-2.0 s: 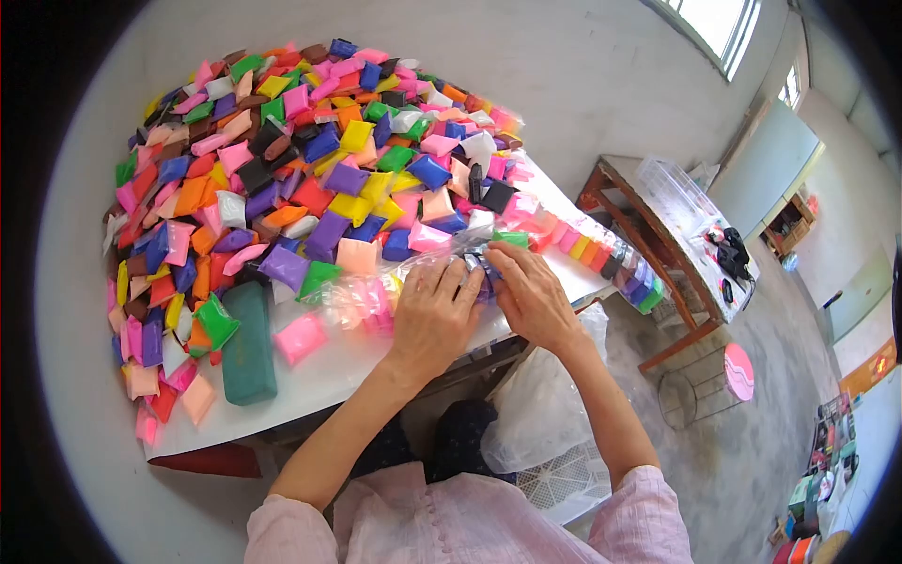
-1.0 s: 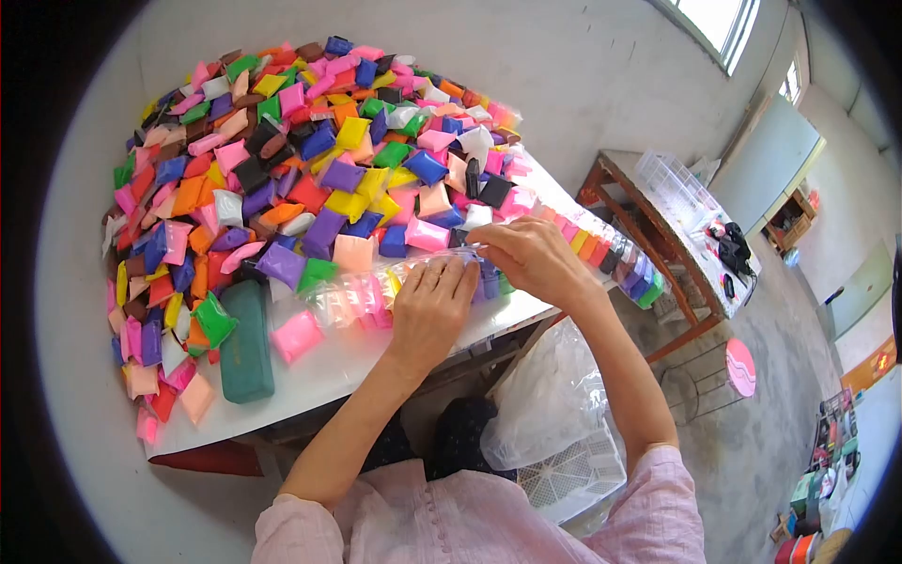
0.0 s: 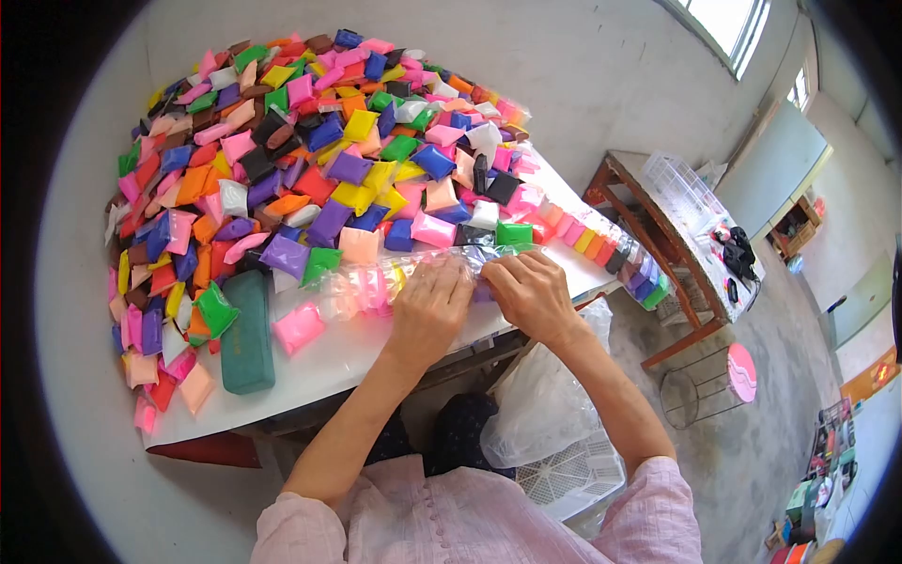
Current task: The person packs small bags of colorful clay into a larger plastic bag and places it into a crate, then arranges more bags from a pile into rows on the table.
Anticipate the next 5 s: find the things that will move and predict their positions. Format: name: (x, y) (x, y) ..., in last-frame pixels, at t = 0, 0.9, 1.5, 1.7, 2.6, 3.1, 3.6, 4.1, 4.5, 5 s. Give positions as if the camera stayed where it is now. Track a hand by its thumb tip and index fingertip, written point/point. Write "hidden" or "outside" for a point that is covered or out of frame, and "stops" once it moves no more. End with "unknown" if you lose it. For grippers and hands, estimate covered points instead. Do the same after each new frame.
clear plastic bag filled with clay packets: (420, 282) (423, 277) (425, 279) (428, 280) (445, 278) (441, 276) (425, 282) (404, 285) (404, 282) (407, 278)
left hand: (463, 290)/(464, 269) (432, 310)/(434, 303) (446, 344)/(447, 312) (469, 296)/(470, 239) (458, 308)/(458, 247) (458, 305)/(460, 236) (460, 296)/(456, 222) (326, 348)/(309, 327) (336, 316)/(296, 279) (337, 310)/(323, 289)
right hand: (494, 282)/(491, 273) (492, 289)/(493, 284) (498, 303)/(496, 287) (499, 305)/(493, 285) (535, 266)/(537, 270) (490, 286)/(500, 229) (454, 279)/(448, 259) (391, 327)/(402, 284) (391, 318)/(389, 303) (390, 330)/(383, 314)

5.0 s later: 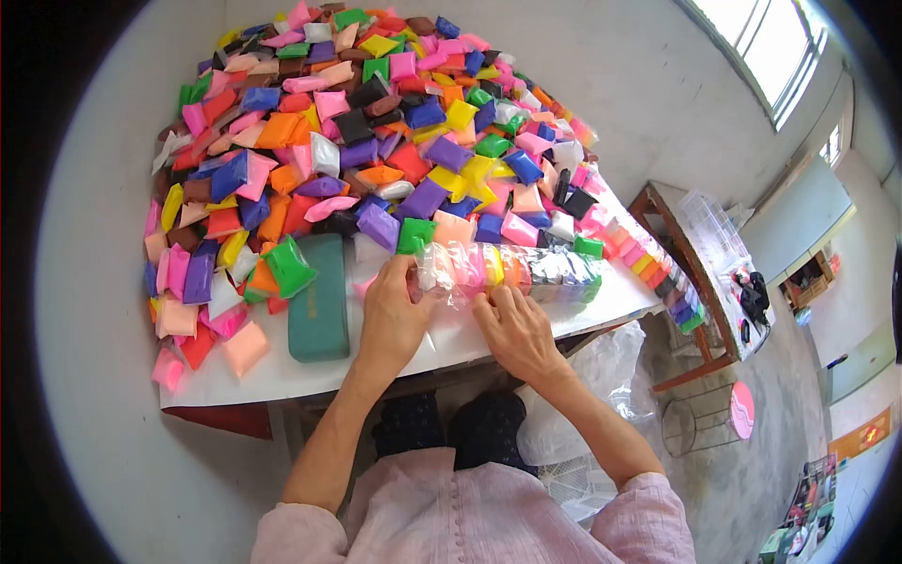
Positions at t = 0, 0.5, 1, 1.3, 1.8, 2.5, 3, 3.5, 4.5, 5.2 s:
left hand: (431, 289)/(420, 266) (429, 296)/(412, 251) (434, 294)/(424, 243) (443, 289)/(424, 252) (432, 294)/(420, 282) (424, 288)/(420, 280) (414, 282)/(414, 237) (438, 291)/(440, 224) (502, 312)/(509, 235) (479, 296)/(490, 243)
right hand: (483, 317)/(481, 300) (486, 319)/(469, 295) (473, 309)/(459, 282) (474, 311)/(451, 277) (477, 318)/(449, 282) (476, 320)/(454, 293) (500, 301)/(509, 234) (502, 301)/(515, 248) (567, 315)/(580, 235) (582, 313)/(584, 256)

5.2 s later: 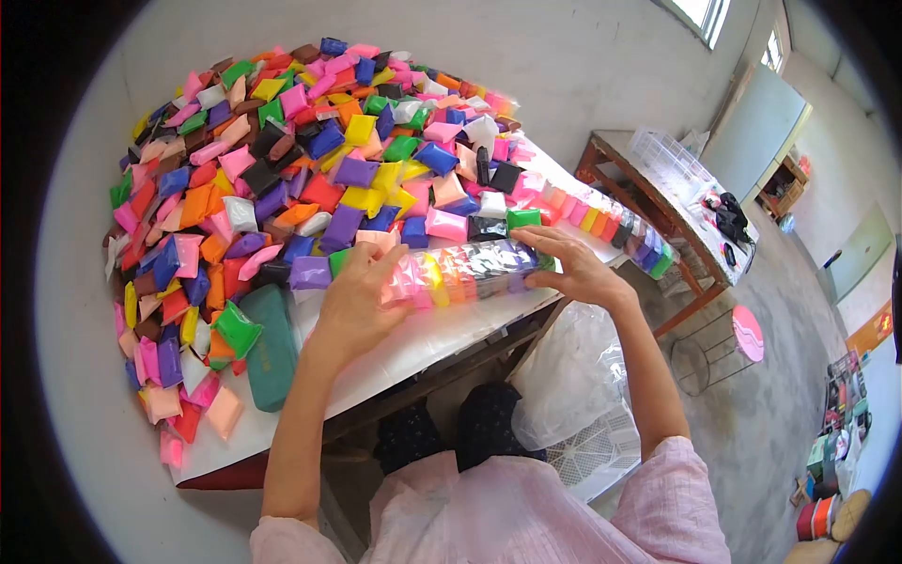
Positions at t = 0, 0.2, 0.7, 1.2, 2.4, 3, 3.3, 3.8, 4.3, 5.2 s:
clear plastic bag filled with clay packets: (454, 272) (453, 275) (457, 273) (451, 273) (454, 275) (458, 270) (461, 266) (462, 277) (457, 277) (474, 275)
left hand: (411, 306)/(406, 250) (406, 310)/(400, 254) (399, 310)/(397, 252) (392, 311)/(393, 255) (389, 324)/(384, 231) (396, 320)/(396, 256) (456, 310)/(455, 233) (385, 360)/(371, 261) (395, 330)/(380, 274) (443, 309)/(441, 256)
right hand: (526, 291)/(512, 232) (506, 283)/(499, 219) (538, 282)/(531, 233) (509, 287)/(501, 231) (455, 303)/(446, 231) (583, 271)/(569, 230) (511, 290)/(507, 211) (518, 294)/(508, 240) (514, 295)/(502, 238) (523, 292)/(516, 235)

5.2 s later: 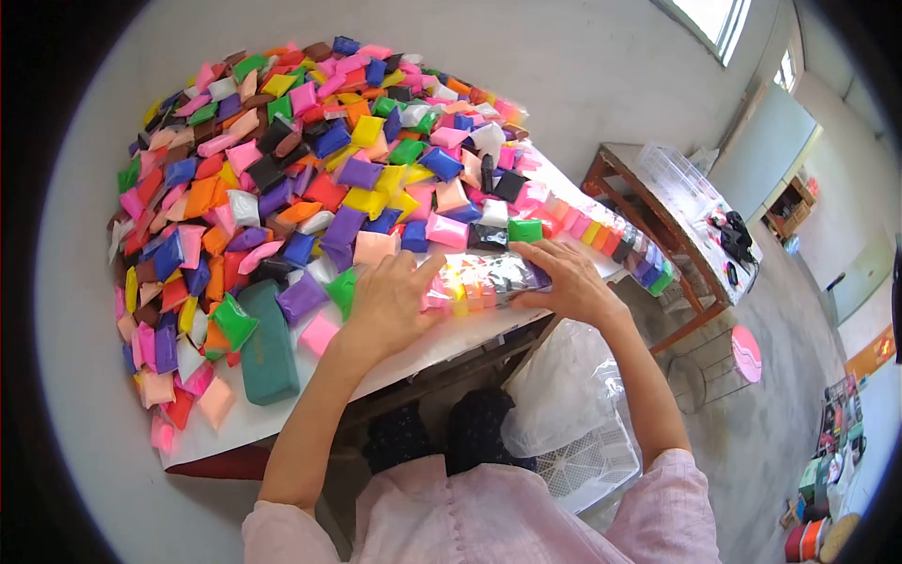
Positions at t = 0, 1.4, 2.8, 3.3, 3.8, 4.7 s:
clear plastic bag filled with clay packets: (472, 282) (463, 278) (560, 476) (556, 469) stops
left hand: (438, 315)/(439, 262) (433, 309)/(450, 257) (365, 343)/(369, 325) (369, 344)/(373, 327) (379, 346)/(387, 320) (387, 366)/(394, 332)
right hand: (519, 303)/(515, 245) (490, 309)/(488, 250) (564, 484)/(582, 475) (563, 515)/(570, 511) (550, 499)/(556, 493) (550, 527)/(562, 531)

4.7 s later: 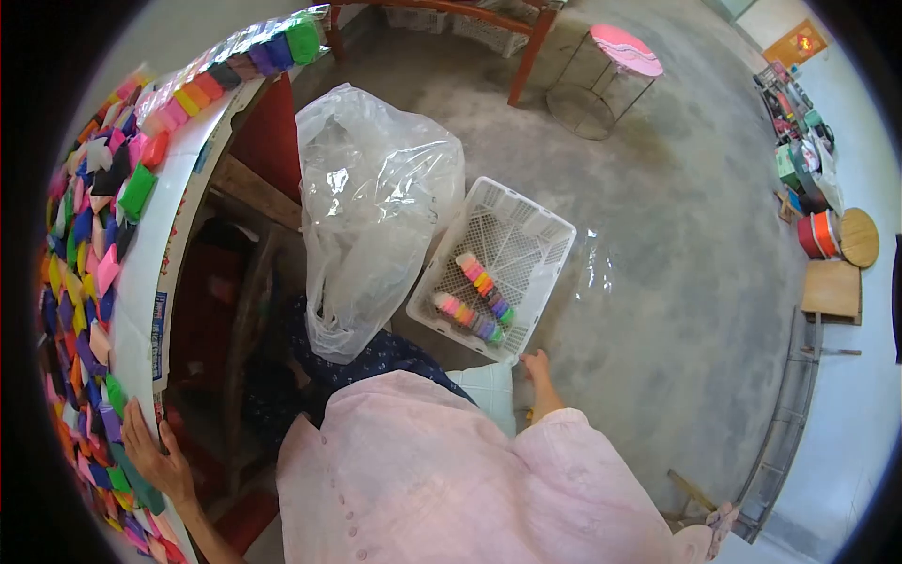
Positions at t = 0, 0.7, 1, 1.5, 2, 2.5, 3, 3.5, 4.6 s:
white plastic crate: (493, 268) (492, 267) (490, 269) (490, 262) (561, 247) (552, 261) (551, 226) (516, 264) (497, 261)
right hand: (518, 356)/(538, 348) (512, 351)/(523, 351) (515, 349)/(509, 349) (506, 337)/(505, 342) (555, 368)/(561, 359) (543, 370)/(550, 360) (556, 345)/(561, 336) (520, 362)/(526, 353) (506, 347)/(525, 333)

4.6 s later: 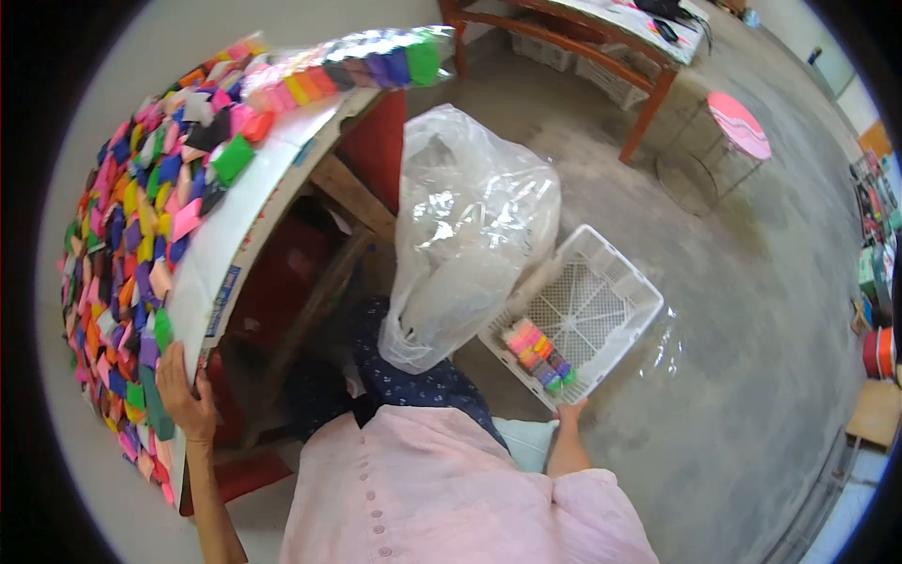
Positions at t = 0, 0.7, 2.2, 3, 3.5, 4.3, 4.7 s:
white plastic crate: (574, 316) (525, 334) stops
white clay packet: hidden hidden hidden (133, 352) (150, 358) (162, 361) (153, 363)
purple clay packet: (148, 350) (148, 350) hidden (125, 408) stops
left hand: (193, 371)/(175, 342) (200, 381)/(168, 353) (149, 356)/(145, 349) (113, 414)/(102, 416) (152, 387)/(156, 381) (153, 381)/(161, 390) (155, 376)/(161, 386)
right hand: (558, 402)/(580, 394) (537, 310)/(542, 292) (152, 316)/(154, 311) (129, 331)/(121, 329) (152, 333)/(150, 337) (163, 330)/(156, 323) (165, 361)/(160, 356)

